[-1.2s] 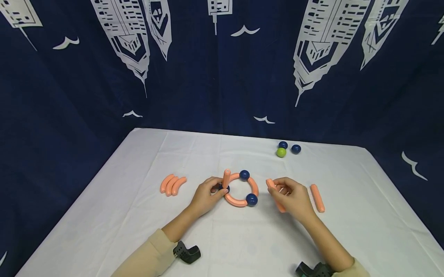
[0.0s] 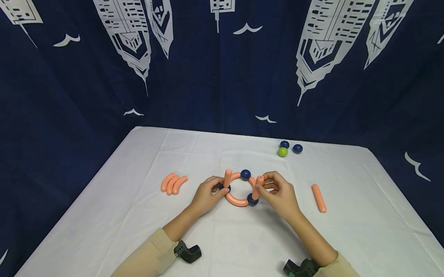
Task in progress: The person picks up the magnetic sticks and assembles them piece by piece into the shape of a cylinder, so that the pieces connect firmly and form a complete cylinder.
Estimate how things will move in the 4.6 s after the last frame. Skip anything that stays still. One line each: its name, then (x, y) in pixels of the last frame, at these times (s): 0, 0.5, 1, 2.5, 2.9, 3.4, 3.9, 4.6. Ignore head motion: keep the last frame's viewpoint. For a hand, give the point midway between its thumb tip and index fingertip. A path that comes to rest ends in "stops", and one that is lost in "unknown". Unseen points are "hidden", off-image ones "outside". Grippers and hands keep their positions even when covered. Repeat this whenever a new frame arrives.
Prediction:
straight peach magnetic stick: (257, 188) (257, 188) (257, 188) (237, 196) (235, 196) (235, 196) (235, 196) (231, 186)
left hand: (233, 185) (233, 185) (233, 185) (233, 186) (236, 187) (235, 193) (241, 206) (239, 195)
right hand: (263, 183) (261, 186) (255, 199) (244, 207) (243, 207) (259, 194) stops

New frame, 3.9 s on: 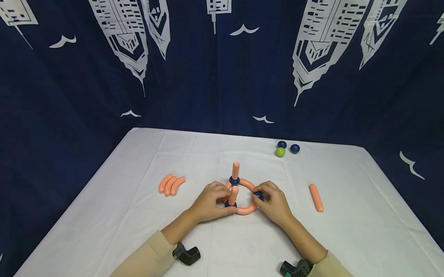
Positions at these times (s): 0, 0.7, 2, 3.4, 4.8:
straight peach magnetic stick: (233, 196) (229, 187) (225, 181) stops
straight peach magnetic stick: (316, 198) (316, 198) (316, 198) (317, 197) (292, 189)
left hand: (239, 207) (237, 195) (232, 190) stops
right hand: (257, 194) (256, 196) (270, 190) (319, 191) (293, 180)

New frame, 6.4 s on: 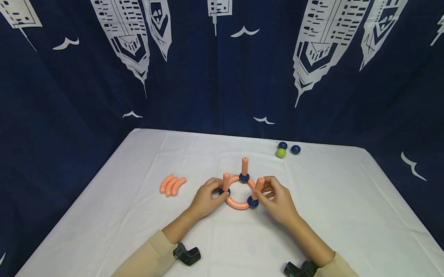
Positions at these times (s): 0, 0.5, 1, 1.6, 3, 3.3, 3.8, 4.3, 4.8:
magnetic ring of peach sticks and blue balls: (241, 192) (241, 193) (241, 192) (238, 192) (234, 183) stops
straight peach magnetic stick: (226, 182) (226, 182) (225, 182) (221, 176) (226, 159) stops
straight peach magnetic stick: (258, 189) (258, 188) (258, 189) (249, 192) (228, 183) stops
left hand: (233, 190) (233, 189) (233, 189) (227, 183) (235, 188) stops
right hand: (261, 187) (267, 176) (249, 174) (249, 176) (252, 178) (252, 179) (253, 179) (266, 170) (284, 160)

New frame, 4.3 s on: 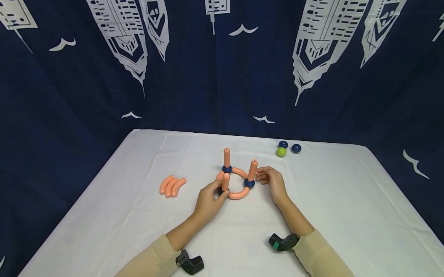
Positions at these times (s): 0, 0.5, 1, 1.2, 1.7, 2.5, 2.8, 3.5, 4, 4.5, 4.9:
green magnetic ball: (281, 152) (281, 152) (281, 152) (280, 152) (282, 156) (277, 159) (273, 161) (260, 165) (245, 170) (232, 171) (228, 173)
right hand: (266, 170) (284, 160) (288, 153) (287, 153) (289, 156) (282, 160) (278, 161) (264, 166) (250, 171) (237, 173) (232, 175)

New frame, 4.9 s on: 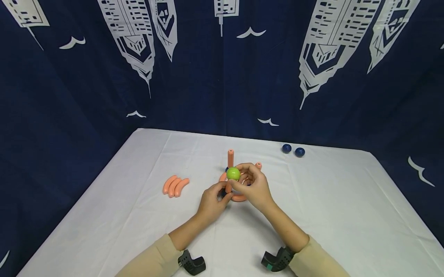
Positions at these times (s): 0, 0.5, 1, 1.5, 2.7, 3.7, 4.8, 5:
straight peach magnetic stick: (230, 159) (231, 159) (231, 159) (231, 159) (239, 160) (245, 161) (254, 167) (255, 167)
straight peach magnetic stick: (229, 185) (229, 185) (229, 185) (229, 183) (223, 179) (220, 169) (227, 161) (228, 161)
green magnetic ball: (233, 174) (233, 174) (232, 173) (230, 170) (224, 165) (221, 156) (228, 149) (228, 149)
left hand: (237, 191) (237, 190) (237, 190) (236, 189) (229, 183) (226, 186) (234, 188) (238, 192)
right hand: (237, 176) (246, 174) (260, 174) (255, 183) (253, 192) (250, 196) (244, 197) (244, 197)

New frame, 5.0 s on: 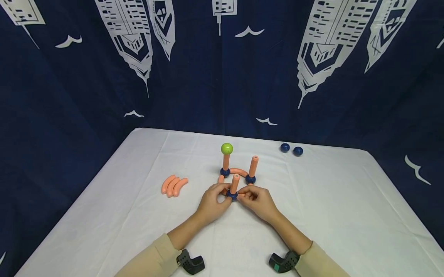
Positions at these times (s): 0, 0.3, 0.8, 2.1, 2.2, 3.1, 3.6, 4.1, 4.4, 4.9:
dark blue magnetic ball: (298, 151) (298, 151) (298, 151) (298, 151) (298, 151) (298, 151) (298, 152) (296, 153) (294, 157) (290, 160)
right hand: (243, 196) (245, 194) (265, 184) (302, 152) (303, 152) (303, 151) (304, 152) (303, 153) (300, 156) (295, 160)

